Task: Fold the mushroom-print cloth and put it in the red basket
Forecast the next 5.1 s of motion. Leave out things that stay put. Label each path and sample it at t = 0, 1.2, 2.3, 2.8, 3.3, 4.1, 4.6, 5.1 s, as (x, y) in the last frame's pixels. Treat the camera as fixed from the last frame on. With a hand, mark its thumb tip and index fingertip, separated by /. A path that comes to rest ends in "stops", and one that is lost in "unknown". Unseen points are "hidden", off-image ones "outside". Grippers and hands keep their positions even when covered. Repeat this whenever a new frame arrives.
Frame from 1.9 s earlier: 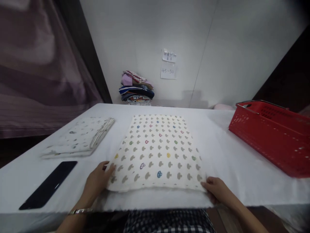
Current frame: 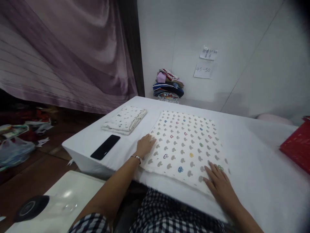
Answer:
left hand: (155, 140)/(152, 136) (153, 129)/(150, 131) stops
right hand: (205, 179)/(205, 167) (204, 177)/(204, 166) (222, 148)/(220, 153) (216, 150)/(220, 152) (217, 151)/(219, 152) (220, 151)/(219, 150) (220, 152)/(219, 150) (210, 146)/(211, 139)

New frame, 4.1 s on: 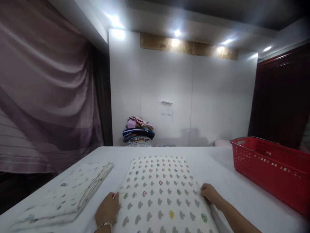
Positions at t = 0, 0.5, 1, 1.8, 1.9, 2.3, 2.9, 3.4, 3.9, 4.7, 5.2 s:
white mushroom-print cloth: (160, 199) (161, 199) (162, 199) (162, 205) (162, 205) (161, 203) (161, 205) (161, 209) stops
left hand: (117, 193)/(117, 200) (119, 192)/(117, 197) (119, 192)/(117, 197) (127, 178)/(123, 183) (128, 176)/(124, 181) (125, 177)/(123, 180) (125, 176)/(123, 181) (131, 166)/(128, 171) stops
right hand: (203, 196)/(201, 194) (202, 197)/(201, 193) (191, 193)/(189, 182) (188, 200)/(187, 189) (188, 200)/(187, 189) (188, 200)/(186, 190) (178, 176)/(181, 170) (179, 177)/(181, 171) (175, 172)/(177, 167) (156, 162)/(158, 158) (147, 164)/(150, 159)

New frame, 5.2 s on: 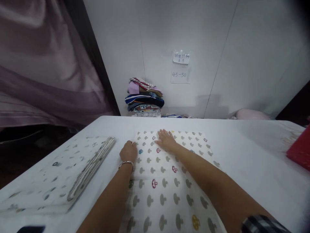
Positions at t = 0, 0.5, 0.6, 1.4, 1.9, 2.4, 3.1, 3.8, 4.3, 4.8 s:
white mushroom-print cloth: (175, 192) (175, 189) (174, 189) (174, 202) (175, 207) (181, 216) (183, 216) (181, 216) (181, 216) (182, 224)
left hand: (134, 143)/(133, 144) (134, 142)/(133, 143) (135, 140)/(133, 143) (120, 188)/(118, 181) (132, 211)/(132, 193) outside outside outside outside outside
right hand: (155, 142)/(158, 134) (172, 165)/(172, 153) (185, 180)/(184, 163) (187, 227)/(186, 193) outside/(192, 218) outside outside outside outside outside

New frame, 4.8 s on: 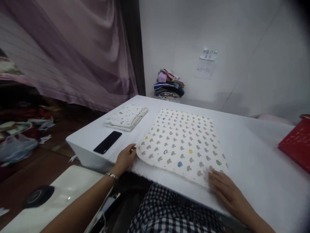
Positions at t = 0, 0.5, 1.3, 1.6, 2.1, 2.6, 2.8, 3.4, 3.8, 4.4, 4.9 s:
left hand: (135, 150)/(136, 146) (142, 152)/(139, 152) (140, 154)/(138, 155) (140, 152)/(137, 156) (139, 153)/(137, 156) (140, 152)/(138, 155) (138, 153)/(137, 155) (138, 152)/(138, 155) (139, 152)/(139, 155) (138, 152)/(138, 155) (138, 152)/(138, 151)
right hand: (217, 189)/(208, 180) (163, 172)/(156, 168) (140, 153)/(142, 152) (141, 151)/(140, 151) (139, 153)/(139, 153) (144, 149)/(144, 149) (140, 152)/(140, 153) (139, 154)/(139, 154) (140, 156)/(141, 155) (146, 153)/(145, 153) (146, 153)/(145, 144)

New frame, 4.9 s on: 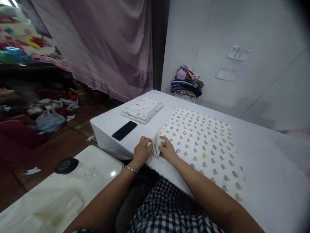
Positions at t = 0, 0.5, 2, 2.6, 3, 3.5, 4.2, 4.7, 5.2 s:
right hand: (159, 147)/(159, 138) (159, 147)/(159, 136) (155, 147)/(155, 148) (155, 148)/(155, 150) (155, 148)/(153, 149) (169, 164)/(163, 157) (154, 151)/(154, 148) (158, 146)/(158, 147) (157, 146)/(157, 146)

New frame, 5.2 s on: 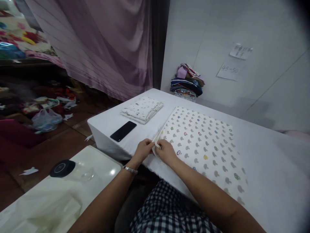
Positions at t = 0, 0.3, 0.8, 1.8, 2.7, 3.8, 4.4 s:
left hand: (154, 142)/(152, 145) (155, 142)/(153, 145) (156, 143)/(152, 146) (151, 145)/(149, 140) (150, 141)/(148, 141) (150, 144)/(148, 141) (157, 132)/(155, 135)
right hand: (157, 148)/(157, 148) (156, 148)/(154, 147) (153, 154)/(151, 151) (186, 192)/(182, 171) (246, 210)/(242, 196) (218, 186)/(217, 172) (216, 187)/(216, 174)

